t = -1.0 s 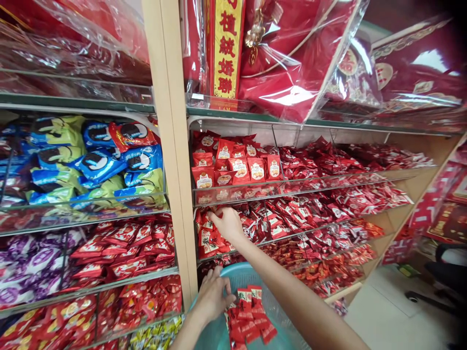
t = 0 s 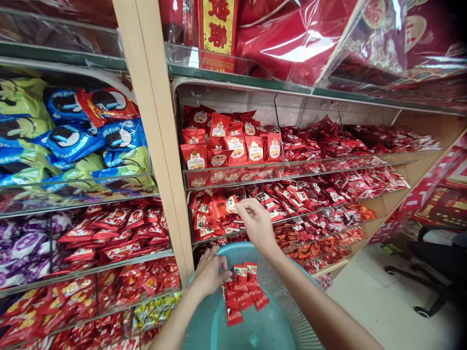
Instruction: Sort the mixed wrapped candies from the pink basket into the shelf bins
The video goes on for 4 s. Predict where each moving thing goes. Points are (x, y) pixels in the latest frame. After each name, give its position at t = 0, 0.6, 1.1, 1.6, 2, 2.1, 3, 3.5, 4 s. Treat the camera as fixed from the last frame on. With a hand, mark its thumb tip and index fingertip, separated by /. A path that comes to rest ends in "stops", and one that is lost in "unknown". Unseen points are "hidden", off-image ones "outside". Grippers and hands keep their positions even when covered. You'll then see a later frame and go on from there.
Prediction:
red wrapped candy with cream label: (232, 205) (239, 279) (232, 276) (232, 280) hidden hidden hidden hidden hidden
red wrapped candy with cream label: hidden hidden hidden hidden hidden hidden hidden (218, 204) (239, 239)
left hand: (230, 274)/(226, 272) (221, 260)/(226, 260) (225, 263)/(227, 266) (228, 300)/(231, 269) (229, 296)/(227, 274) (230, 295)/(227, 274) (231, 280)/(226, 267) stops
right hand: (239, 205)/(237, 214) (238, 265)/(244, 272) (233, 264)/(236, 270) (244, 295)/(237, 272) (248, 291)/(238, 273) (247, 292)/(236, 271) (210, 197)/(212, 200) (215, 195)/(214, 197) (245, 226)/(248, 228)

